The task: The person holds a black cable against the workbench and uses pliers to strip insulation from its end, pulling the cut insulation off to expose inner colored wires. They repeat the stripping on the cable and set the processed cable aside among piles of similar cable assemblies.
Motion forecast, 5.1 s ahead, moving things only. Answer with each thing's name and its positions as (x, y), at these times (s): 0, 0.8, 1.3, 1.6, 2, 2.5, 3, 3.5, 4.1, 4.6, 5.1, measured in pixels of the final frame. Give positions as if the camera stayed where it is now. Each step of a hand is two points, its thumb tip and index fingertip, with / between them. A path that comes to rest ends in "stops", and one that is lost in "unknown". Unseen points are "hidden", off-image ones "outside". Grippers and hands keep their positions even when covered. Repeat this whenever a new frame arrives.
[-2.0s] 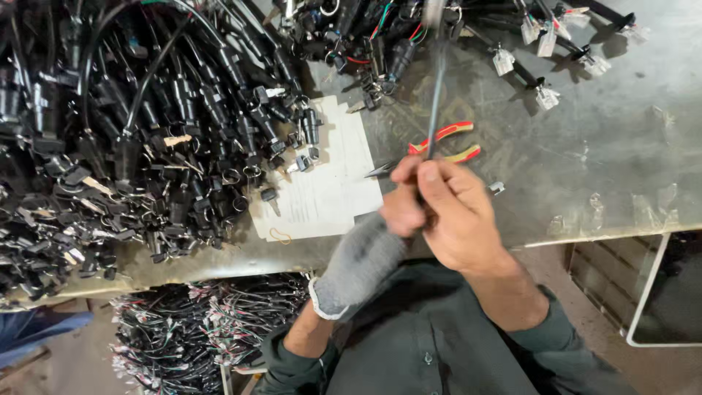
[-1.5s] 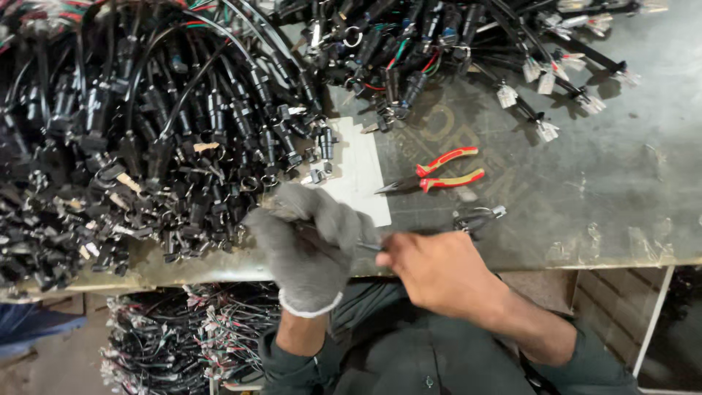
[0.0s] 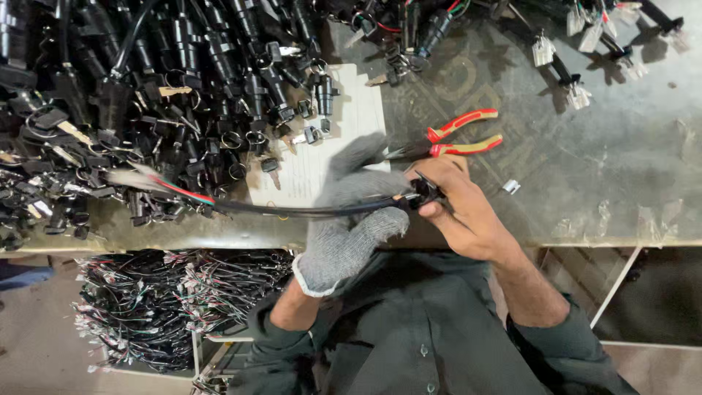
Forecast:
red and yellow pliers: (444, 142) (444, 142) (444, 142) (444, 142) (444, 142) (441, 190) (423, 201) (418, 196) (424, 206) stops
black cable with key switch: (302, 210) (277, 151) (394, 252) (363, 99) (333, 99) (451, 104) (460, 120) (409, 112) (441, 113) (474, 128) (456, 114)
left hand: (401, 222)/(393, 190) (412, 220)/(403, 181) (401, 267)/(412, 234) (413, 206)/(417, 183) (356, 168)/(369, 148) (381, 215)/(388, 172) (375, 234)/(370, 192) (403, 230)/(375, 168) (378, 216)/(376, 172) (407, 255)/(406, 189) (404, 233)/(387, 164)
right hand: (418, 204)/(414, 173) (415, 213)/(405, 197) (410, 255)/(380, 239) (413, 198)/(411, 174) (414, 183)/(438, 125) (427, 196)/(423, 181) (401, 193)/(415, 183) (416, 200)/(418, 181) (414, 212)/(425, 196) (382, 194)/(409, 188) (406, 193)/(421, 186)

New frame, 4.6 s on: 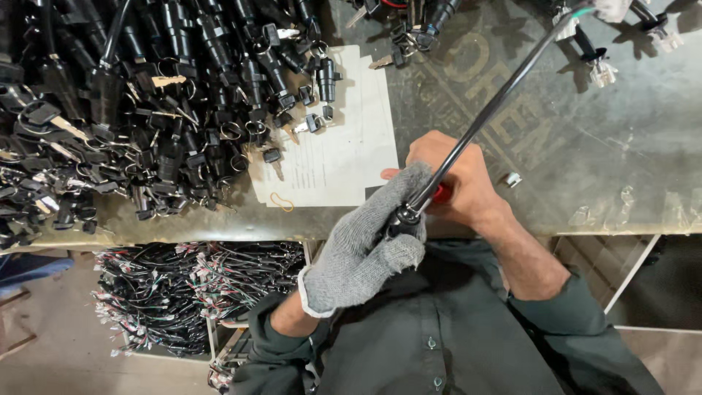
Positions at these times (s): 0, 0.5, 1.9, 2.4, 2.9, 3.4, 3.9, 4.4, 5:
red and yellow pliers: (439, 194) (435, 191) (464, 126) stops
black cable with key switch: (488, 110) (469, 95) hidden hidden hidden hidden hidden hidden hidden
black cable with key switch: hidden hidden hidden hidden outside outside outside (372, 261) (420, 233)
black cable with key switch: hidden hidden hidden hidden outside (493, 26) (599, 5) stops
left hand: (416, 248)/(415, 177) (413, 224)/(394, 151) (371, 179)/(361, 130) (371, 177)/(362, 134) (375, 175)/(369, 135) (388, 142)/(350, 84) (331, 70)/(357, 70) (399, 213)/(419, 195) (419, 219)/(443, 205)
right hand: (390, 182)/(417, 176) (415, 181)/(431, 173) unknown

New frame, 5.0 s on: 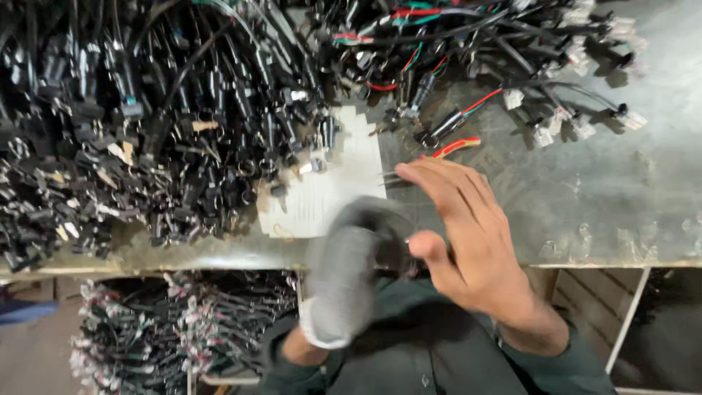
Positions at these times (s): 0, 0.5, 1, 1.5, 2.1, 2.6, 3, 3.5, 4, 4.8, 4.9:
red and yellow pliers: (441, 154) (441, 154) (441, 154) (441, 154) (441, 154) (441, 154) (441, 154) (441, 154) (425, 204) (413, 208) (415, 210)
black cable with key switch: (395, 247) (506, 263) (307, 207) (294, 204) (338, 153) (316, 181) (386, 138) (362, 126) (434, 137) (418, 132) (425, 131)
left hand: (393, 233)/(415, 225) (441, 289)/(447, 280) (382, 205)/(381, 189) (395, 233)/(380, 182) (402, 233)/(391, 202) (393, 239)/(397, 226) (398, 221)/(405, 216) (365, 202)/(371, 181) (368, 230)/(385, 202) (396, 233)/(372, 177) (393, 234)/(367, 182)
right hand: (400, 237)/(411, 185) (621, 217)/(597, 227) (404, 230)/(398, 203) (420, 230)/(407, 205) (415, 220)/(406, 215) (393, 231)/(408, 230) (408, 230)/(384, 215) (407, 205)/(427, 156) (413, 219)/(408, 195) (408, 220)/(408, 195) (407, 219)/(408, 194)

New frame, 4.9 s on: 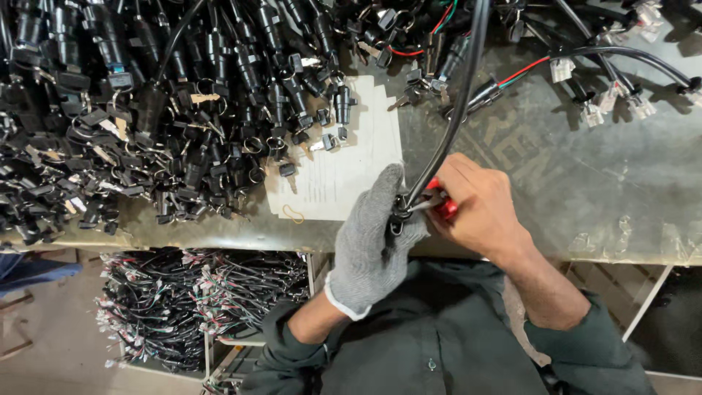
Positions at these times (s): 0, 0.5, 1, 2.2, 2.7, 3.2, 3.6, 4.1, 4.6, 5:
red and yellow pliers: (439, 199) (446, 208) (453, 211) (454, 193) (447, 199) (439, 192) (439, 170) (453, 165) stops
black cable with key switch: (458, 110) (487, 107) (537, 156) (510, 127) (502, 134) (473, 105) (123, 111) hidden hidden hidden
black cable with key switch: (578, 50) (578, 50) (578, 50) (578, 50) (578, 50) (578, 50) (578, 50) (550, 117) (364, 304) (434, 234)
left hand: (413, 226)/(387, 169) (400, 216)/(399, 173) (430, 262)/(438, 195) (428, 242)/(432, 176) (429, 230)/(415, 165) (405, 214)/(389, 162) (220, 135)/(157, 90) (483, 225)/(477, 173) (414, 222)/(431, 220) (396, 247)/(412, 215)
right hand: (428, 206)/(431, 180) (427, 212)/(442, 197) (408, 215)/(431, 201) (436, 190)/(434, 169) (430, 207)/(445, 186) (438, 185)/(452, 181) (439, 176)/(447, 125) (512, 186)/(505, 180) (391, 320)/(373, 308) (427, 251)/(419, 216)

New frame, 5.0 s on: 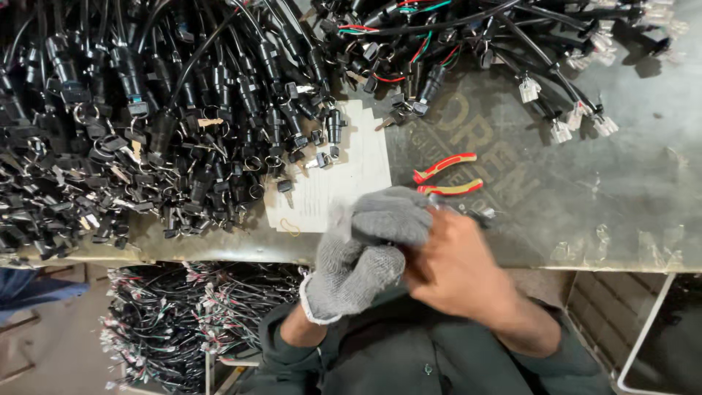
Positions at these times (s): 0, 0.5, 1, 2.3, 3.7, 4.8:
red and yellow pliers: (432, 181) (432, 181) (432, 181) (432, 181) (497, 170) (427, 218)
black cable with key switch: (417, 244) (565, 317) (419, 222) (348, 164) (440, 135) (422, 148)
left hand: (375, 253)/(389, 223) (498, 327)/(512, 305) (391, 212)/(397, 195) (415, 234)/(425, 187) (408, 249)/(413, 211) (410, 249)/(379, 193)
right hand: (407, 258)/(398, 225) (619, 328)/(608, 323) (420, 232)/(410, 212) (415, 229)/(404, 222) (469, 185)/(459, 172) (407, 215)/(427, 205)

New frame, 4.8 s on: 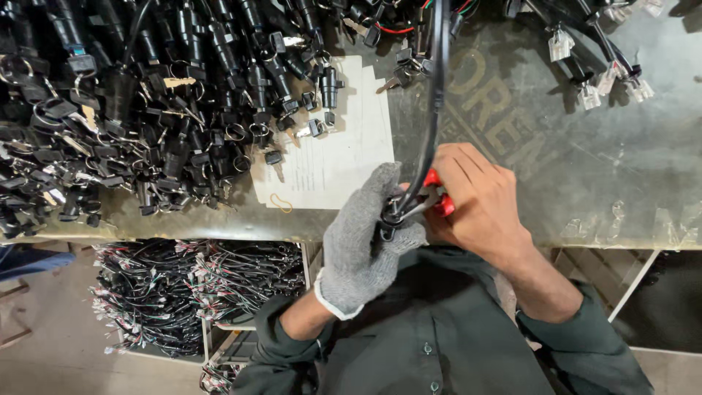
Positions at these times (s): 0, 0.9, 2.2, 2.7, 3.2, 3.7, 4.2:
red and yellow pliers: (437, 195) (438, 206) (447, 134) stops
black cable with key switch: (434, 115) (473, 129) hidden hidden hidden hidden hidden
black cable with key switch: hidden hidden (473, 19) (519, 105) (384, 207) (519, 270) (377, 110)
left hand: (418, 229)/(385, 168) (414, 259)/(423, 180) (361, 135)/(324, 77) (414, 201)/(428, 203) (319, 167)/(352, 167) (502, 291)/(513, 276) (387, 181)/(419, 152)
right hand: (414, 191)/(437, 181) (398, 190)/(422, 177) (504, 34)/(483, 28) (448, 178)/(422, 191) (402, 216)/(399, 205) (690, 209)/(599, 254) (432, 172)/(412, 150)

